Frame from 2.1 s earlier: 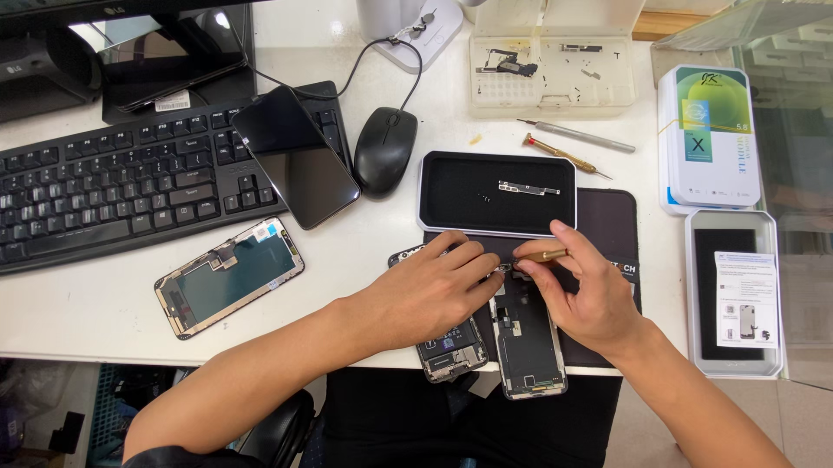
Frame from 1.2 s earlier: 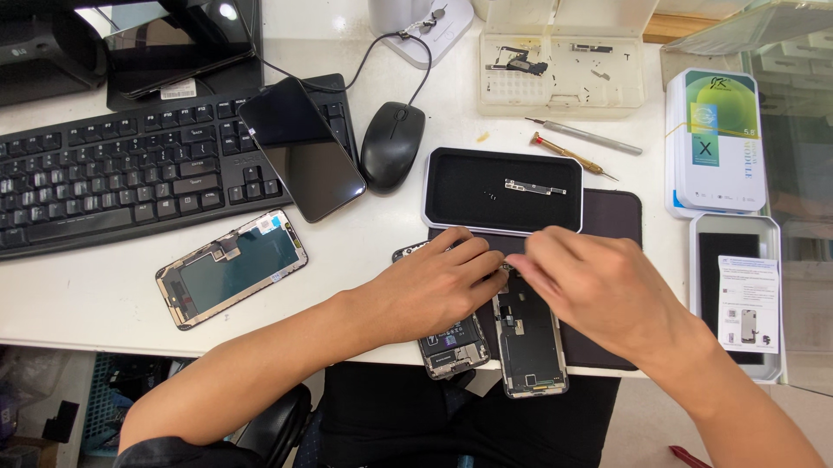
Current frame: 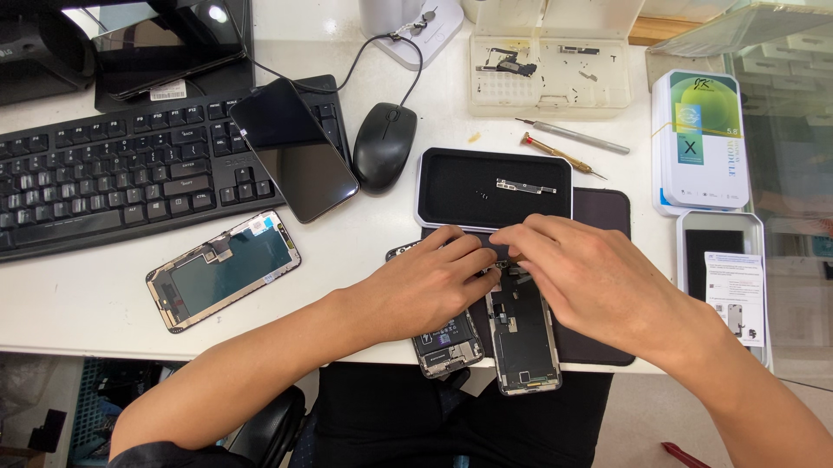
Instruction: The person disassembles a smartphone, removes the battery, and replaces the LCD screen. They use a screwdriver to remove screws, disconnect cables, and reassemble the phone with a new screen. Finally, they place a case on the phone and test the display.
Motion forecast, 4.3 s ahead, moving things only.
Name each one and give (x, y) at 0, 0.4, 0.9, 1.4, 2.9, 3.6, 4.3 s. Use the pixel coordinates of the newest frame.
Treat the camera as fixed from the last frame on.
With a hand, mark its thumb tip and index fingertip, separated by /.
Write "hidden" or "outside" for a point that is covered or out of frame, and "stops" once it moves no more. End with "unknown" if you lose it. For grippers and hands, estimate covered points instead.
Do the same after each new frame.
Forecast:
gold precision screwdriver with red cap: hidden hidden hidden (579, 235) (527, 247) (530, 239) (524, 235)
right hand: (519, 263)/(502, 232) (521, 273)/(506, 238) (512, 262)/(505, 247) (555, 236)/(598, 185) (497, 255)/(521, 219) (505, 247)/(522, 207) (509, 244)/(513, 203)

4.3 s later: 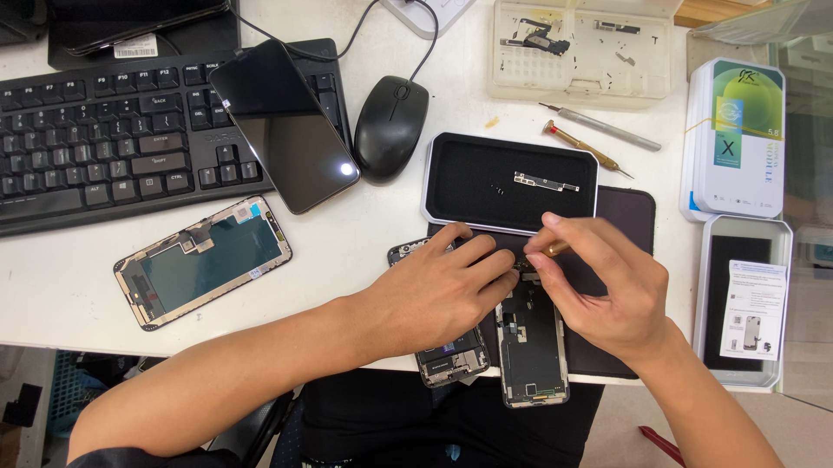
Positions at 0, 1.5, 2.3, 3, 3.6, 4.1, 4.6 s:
gold precision screwdriver with red cap: (554, 248) (554, 250) (555, 252) (560, 248) (582, 231) (574, 237) (572, 237)
left hand: (482, 298)/(505, 274) (478, 297)/(503, 274) (477, 297)/(503, 273) (476, 297)/(507, 273) (479, 301)/(506, 276) (485, 298)/(497, 274) (481, 300)/(488, 280)
right hand: (533, 253)/(548, 212) (531, 252)/(546, 211) (532, 256)/(549, 216) (538, 254)/(557, 204) (567, 242)/(617, 167) (557, 248)/(592, 181) (557, 247)/(588, 179)

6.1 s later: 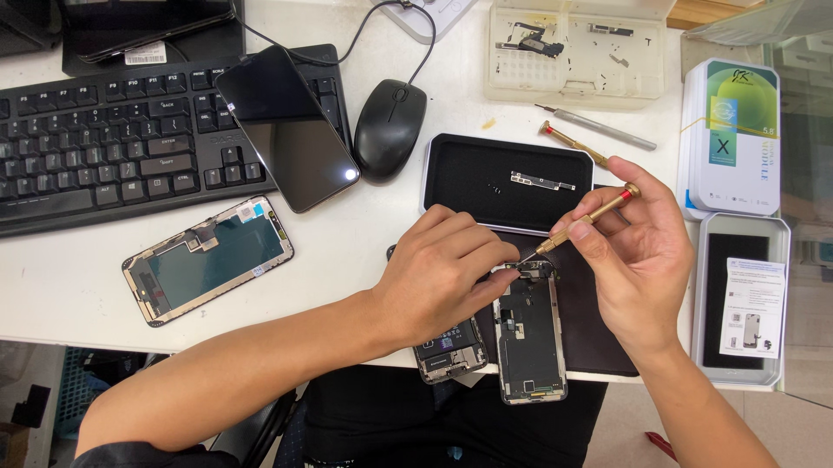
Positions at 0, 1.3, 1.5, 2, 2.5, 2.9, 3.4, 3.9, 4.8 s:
gold precision screwdriver with red cap: (582, 222) (640, 247) (619, 248) (596, 246) (592, 246) (578, 261) (572, 261) (570, 257) (605, 254)
left hand: (512, 281)/(509, 261) (479, 219)/(490, 199) (515, 323)/(519, 275) (516, 322)/(516, 273) (512, 322)/(514, 271) (511, 321)/(512, 273) (512, 319)/(512, 273) stops
right hand: (573, 224)/(608, 162) (620, 235)/(704, 189) (595, 242)/(654, 202) (567, 244)/(614, 203) (566, 246)/(607, 208) (549, 257)/(591, 232) (542, 257)/(565, 230) (568, 258)/(581, 224) (597, 259)/(644, 211)

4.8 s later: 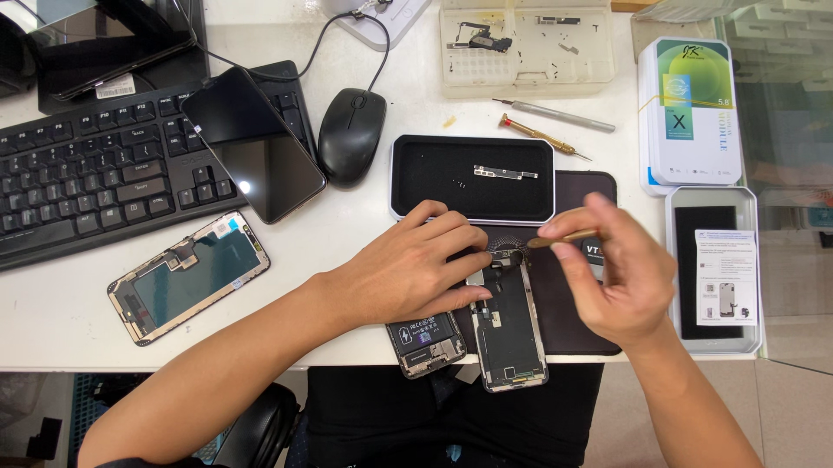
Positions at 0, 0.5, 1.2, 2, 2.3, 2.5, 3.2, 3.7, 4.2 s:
gold precision screwdriver with red cap: (562, 238) (575, 221) (590, 212) (583, 255) (570, 253) (568, 250) (538, 261) (554, 259) (550, 259)
left hand: (485, 306)/(479, 267) (502, 274)/(497, 252) (431, 154)/(427, 148) (477, 256)/(478, 230) (493, 297)/(480, 264) (494, 301)/(467, 274) (493, 308)/(463, 280) stops
right hand: (559, 244)/(590, 192) (571, 228)/(614, 161) (587, 213)/(640, 160) (573, 248)/(615, 206) (558, 247)/(596, 207) (555, 247)/(594, 206) (515, 269)/(543, 249) (529, 264)/(555, 235) (520, 260)/(555, 231)

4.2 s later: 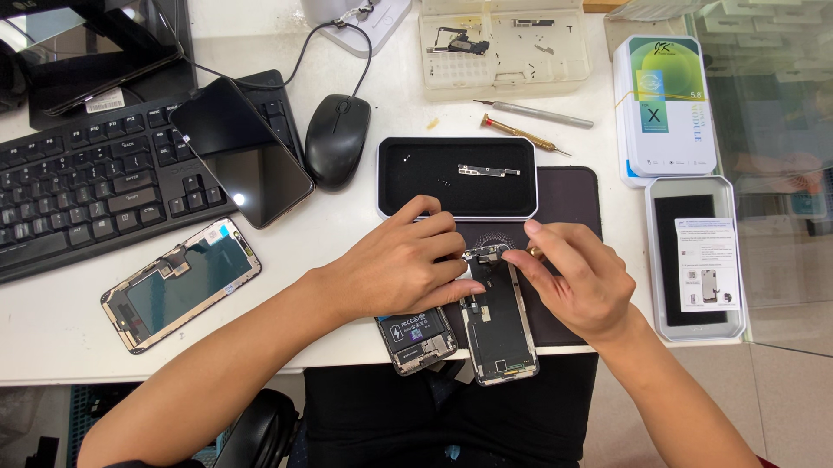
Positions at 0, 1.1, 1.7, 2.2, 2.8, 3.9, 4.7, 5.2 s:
gold precision screwdriver with red cap: (534, 251) (528, 254) (537, 252) (535, 251) (531, 253) (590, 221) (600, 219) (600, 221)
left hand: (480, 300)/(446, 276) (479, 300)/(448, 274) (478, 296)/(447, 273) (478, 297)/(449, 274) (477, 298)/(452, 274) (496, 270)/(500, 242) (419, 143)/(407, 137) (416, 156)/(413, 148)
right hand: (505, 254)/(536, 223) (501, 253)/(527, 234) (518, 253)/(534, 227) (516, 255)/(529, 230) (513, 266)/(536, 221) (588, 220)/(638, 168) (601, 213)/(649, 168) (600, 217)/(644, 172)

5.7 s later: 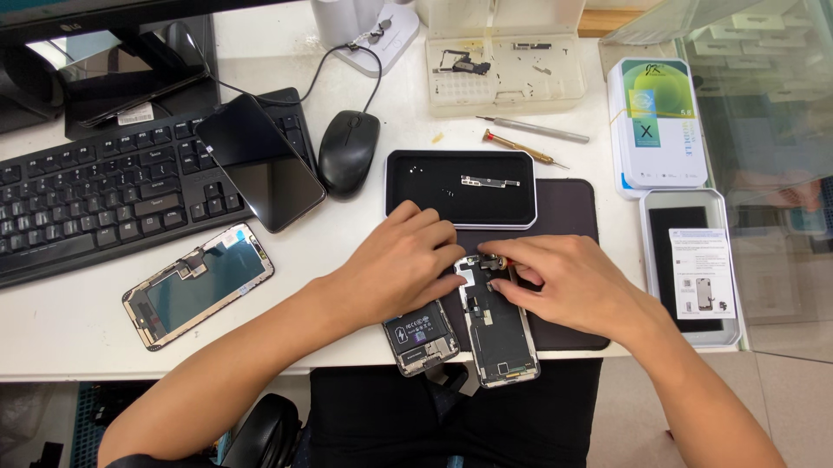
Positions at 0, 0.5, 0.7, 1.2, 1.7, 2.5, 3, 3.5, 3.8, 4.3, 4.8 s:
gold precision screwdriver with red cap: (509, 265) (496, 267) (499, 269) (535, 288) (533, 296) (525, 261) (520, 262) (516, 175) (543, 184) (525, 342) (549, 397)
phone screen assembly with black backing: (497, 320) (497, 320) (497, 320) (497, 320) (497, 320) (497, 320) (497, 320) (497, 320) (497, 320) (500, 312) (506, 396)
small earpiece speaker flex assembly: (491, 264) (491, 264) (491, 264) (498, 260) (503, 259) (495, 232) (493, 254) (501, 169) (503, 175) (505, 182) (505, 182)
left hand: (460, 286)/(458, 258) (461, 286)/(457, 263) (463, 287)/(457, 262) (456, 270)/(457, 267) (465, 267)/(458, 264) (461, 259)/(465, 254) (476, 264)/(462, 255) (437, 221)/(415, 219) (432, 226)/(412, 225) (460, 304)/(443, 292) (492, 441)/(481, 356)
right hand: (503, 288)/(486, 246) (495, 278)/(488, 255) (500, 285)/(486, 250) (519, 298)/(525, 260) (517, 298)/(526, 262) (503, 277)/(507, 236) (502, 264)/(509, 251) (508, 181)/(511, 165) (526, 201)/(521, 168) (478, 376)/(543, 317) outside/(513, 391)

